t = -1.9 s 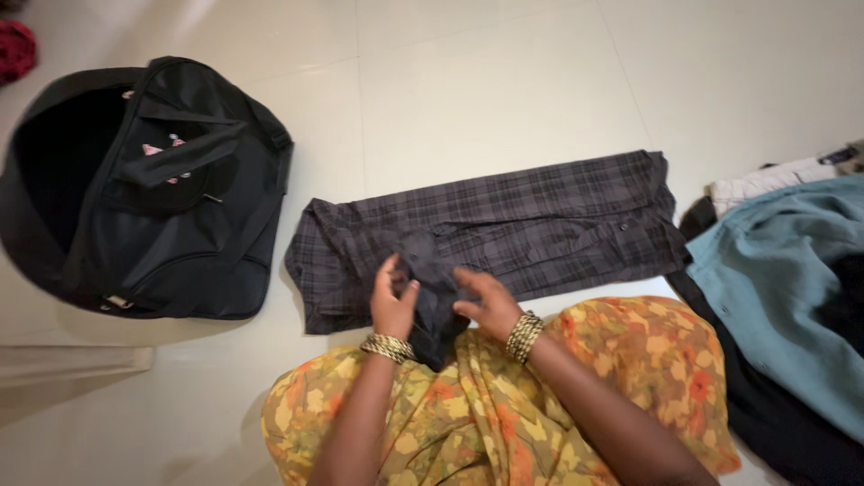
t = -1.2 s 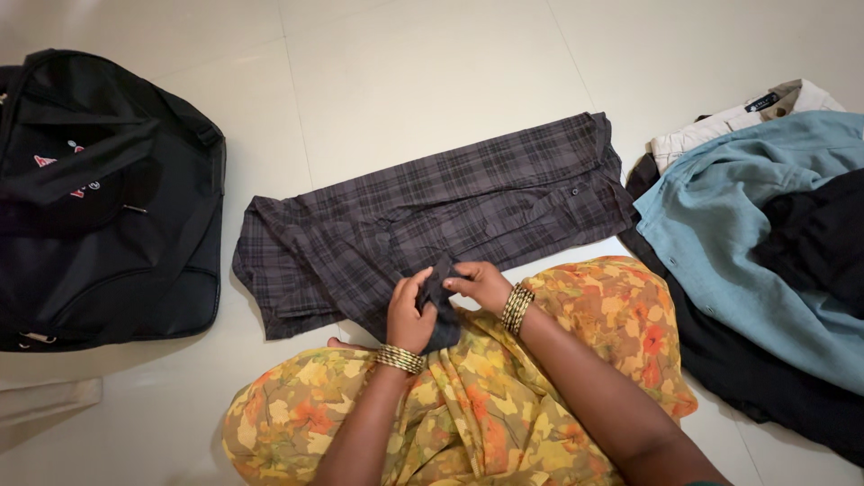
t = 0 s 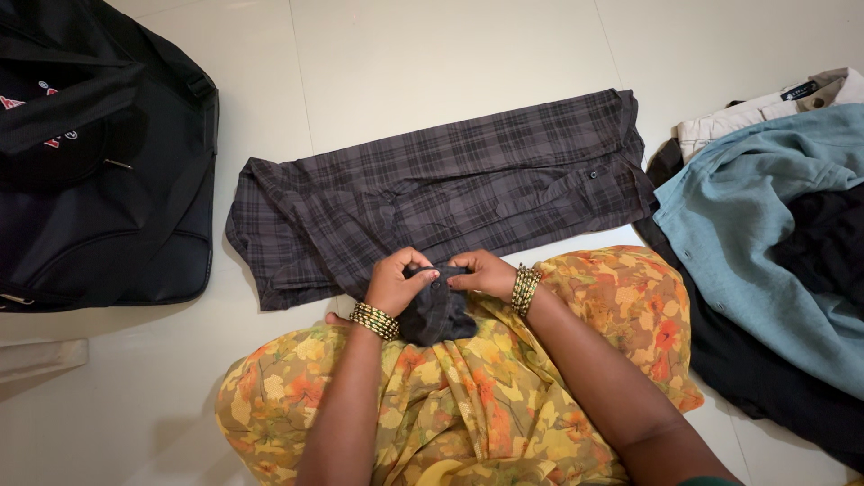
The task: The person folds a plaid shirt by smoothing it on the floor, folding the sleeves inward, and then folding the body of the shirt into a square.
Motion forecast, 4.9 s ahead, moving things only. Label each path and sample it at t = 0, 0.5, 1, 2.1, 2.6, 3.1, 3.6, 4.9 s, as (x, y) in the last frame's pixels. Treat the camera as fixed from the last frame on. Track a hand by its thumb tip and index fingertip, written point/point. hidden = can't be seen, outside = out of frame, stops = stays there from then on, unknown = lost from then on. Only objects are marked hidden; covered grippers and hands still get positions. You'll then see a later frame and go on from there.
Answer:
dark plaid shirt: (435, 203) (434, 202) (431, 199) (359, 225) (345, 228) (335, 246) (351, 250) (397, 182)
left hand: (436, 275)/(429, 271) (437, 295)/(430, 281) (443, 283)/(437, 270) (472, 384)/(467, 286) (482, 391)/(486, 379) (438, 447)/(445, 420) (381, 368)/(404, 363) (274, 192)/(282, 173)
right hand: (449, 284)/(447, 285) (451, 281)/(447, 278) (450, 294)/(456, 270) (523, 361)/(541, 351) (496, 433)/(493, 393) outside/(484, 476) outside/(450, 473) (682, 352)/(654, 354)

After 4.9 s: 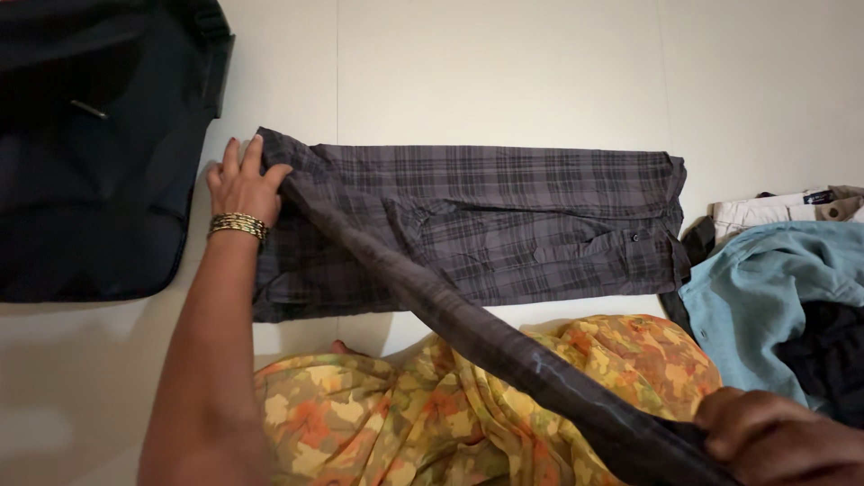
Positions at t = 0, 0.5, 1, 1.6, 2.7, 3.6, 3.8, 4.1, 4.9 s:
left hand: (275, 192)/(288, 172) (261, 202)/(266, 191) (263, 154)/(269, 156) (252, 193)/(244, 178) (249, 160)/(241, 172) (270, 149)/(258, 152) (282, 166)/(262, 164) (276, 164)/(256, 157) (440, 196)/(425, 159)
right hand: outside (837, 367)/(799, 366) (692, 173)/(670, 169) (630, 200)/(633, 185) (631, 192)/(632, 175) (644, 173)/(645, 164) (630, 183)/(629, 171) (638, 180)/(636, 165) (478, 182)/(489, 148)

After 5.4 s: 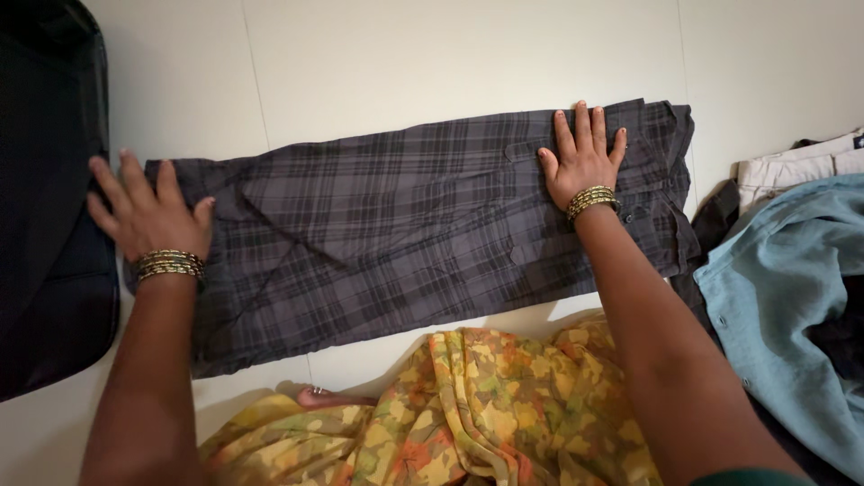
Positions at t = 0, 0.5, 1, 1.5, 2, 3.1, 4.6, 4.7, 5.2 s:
dark plaid shirt: (412, 229) (431, 228) (429, 228) (427, 228) (426, 229) (424, 230) (413, 235) (406, 233) (413, 227)
left hand: (207, 199)/(162, 175) (232, 194)/(249, 216) (194, 196)/(192, 185) (188, 195)/(179, 174) (260, 205)/(280, 192) (222, 191)/(226, 170) (426, 198)/(420, 159) (414, 192)/(406, 150) (274, 179)/(227, 149)
right hand: (543, 147)/(560, 112) (547, 148)/(565, 114) (545, 150)/(563, 115) (545, 150)/(562, 114) (546, 150)/(562, 115) (546, 150)/(563, 114) (460, 171)/(467, 132) (414, 194)/(409, 150) (532, 139)/(552, 103)

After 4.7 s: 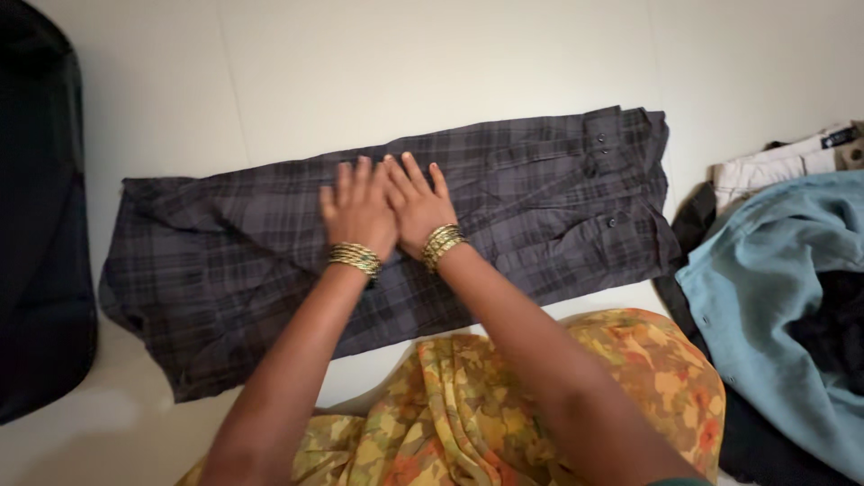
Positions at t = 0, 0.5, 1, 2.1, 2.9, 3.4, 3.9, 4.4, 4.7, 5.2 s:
dark plaid shirt: (389, 243) (396, 237) (400, 239) (413, 234) (399, 237) (393, 238) (381, 243) (391, 239) (395, 234) (380, 241)
left hand: (394, 203)/(385, 163) (256, 196)/(208, 168) (432, 190)/(413, 151) (281, 208)/(238, 169) (232, 203)/(244, 221) (216, 206)/(211, 199) (173, 184)/(204, 222) (206, 191)/(209, 201) (198, 174)/(197, 165) (178, 170)/(141, 154)
right hand: (395, 205)/(389, 163) (506, 148)/(524, 113) (407, 202)/(399, 160) (449, 203)/(461, 163) (329, 280)/(316, 258) (365, 246)/(352, 245) (340, 260)/(328, 257) (349, 261)/(337, 260) (342, 264)/(335, 262) (334, 265)/(328, 247)

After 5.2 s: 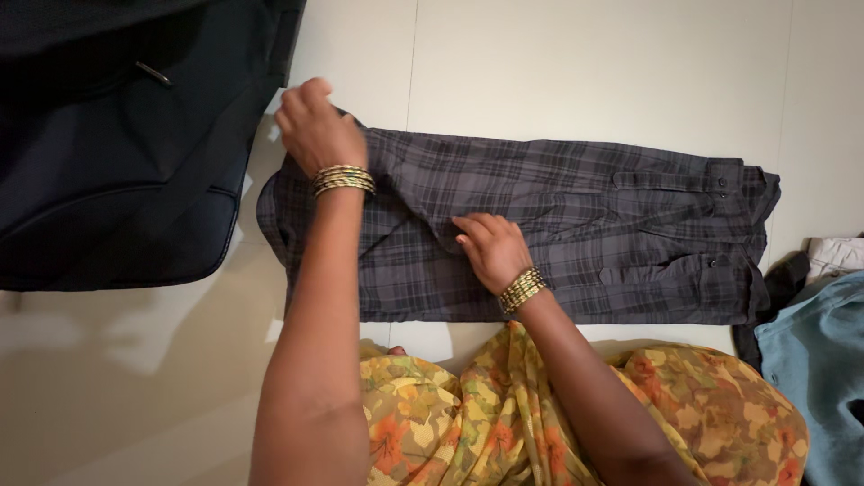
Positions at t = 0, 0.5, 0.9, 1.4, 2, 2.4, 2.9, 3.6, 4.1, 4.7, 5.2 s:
dark plaid shirt: (513, 229) (520, 231) (520, 232) (520, 234) (495, 240) (501, 242) (511, 248) (556, 240) (579, 248) (568, 232) (569, 231)
left hand: (348, 115)/(328, 91) (366, 161)/(343, 123) (340, 146)/(355, 136) (385, 121)/(386, 122) (453, 199)/(434, 156) (417, 181)/(390, 144) (521, 290)/(512, 240) (344, 279)/(320, 268) (322, 337)/(289, 313) (313, 299)/(298, 266) (303, 259)/(287, 260)
right hand: (457, 241)/(454, 223) (463, 247)/(457, 223) (465, 249)/(461, 226) (467, 250)/(464, 225) (505, 198)/(517, 159) (673, 185)/(704, 159) (556, 315)/(559, 268) (626, 293)/(647, 252) (604, 335)/(585, 286) (598, 346)/(586, 281) (590, 344)/(580, 278)

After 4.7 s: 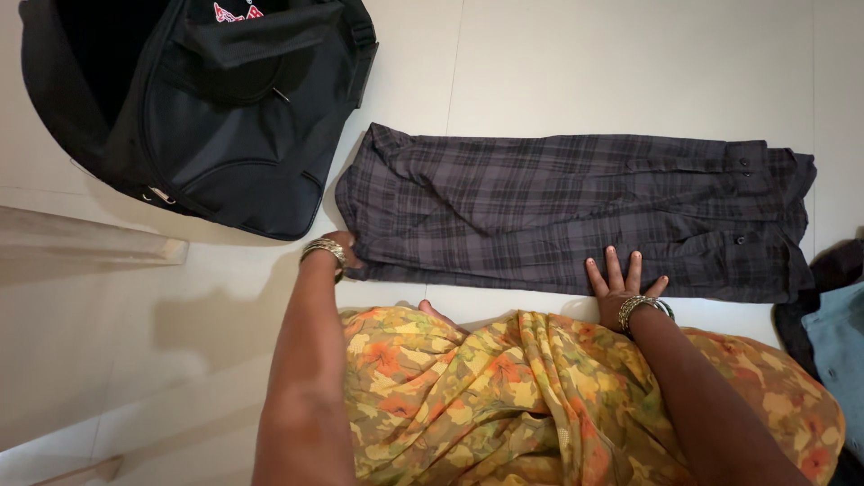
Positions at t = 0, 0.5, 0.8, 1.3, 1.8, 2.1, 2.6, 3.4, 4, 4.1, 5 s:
dark plaid shirt: (567, 215) (569, 214) (567, 216) (561, 215) (552, 215) (550, 215) (546, 214) (538, 210) stops
left hand: (357, 269)/(349, 246) (353, 238)/(342, 242) (359, 242)/(346, 246) (348, 254)/(352, 244) (380, 278)/(367, 247) (360, 267)/(360, 252) (356, 229)/(336, 229) (376, 215)/(361, 199) (399, 174)/(400, 171) (399, 172)/(399, 170) (416, 171)/(417, 152)

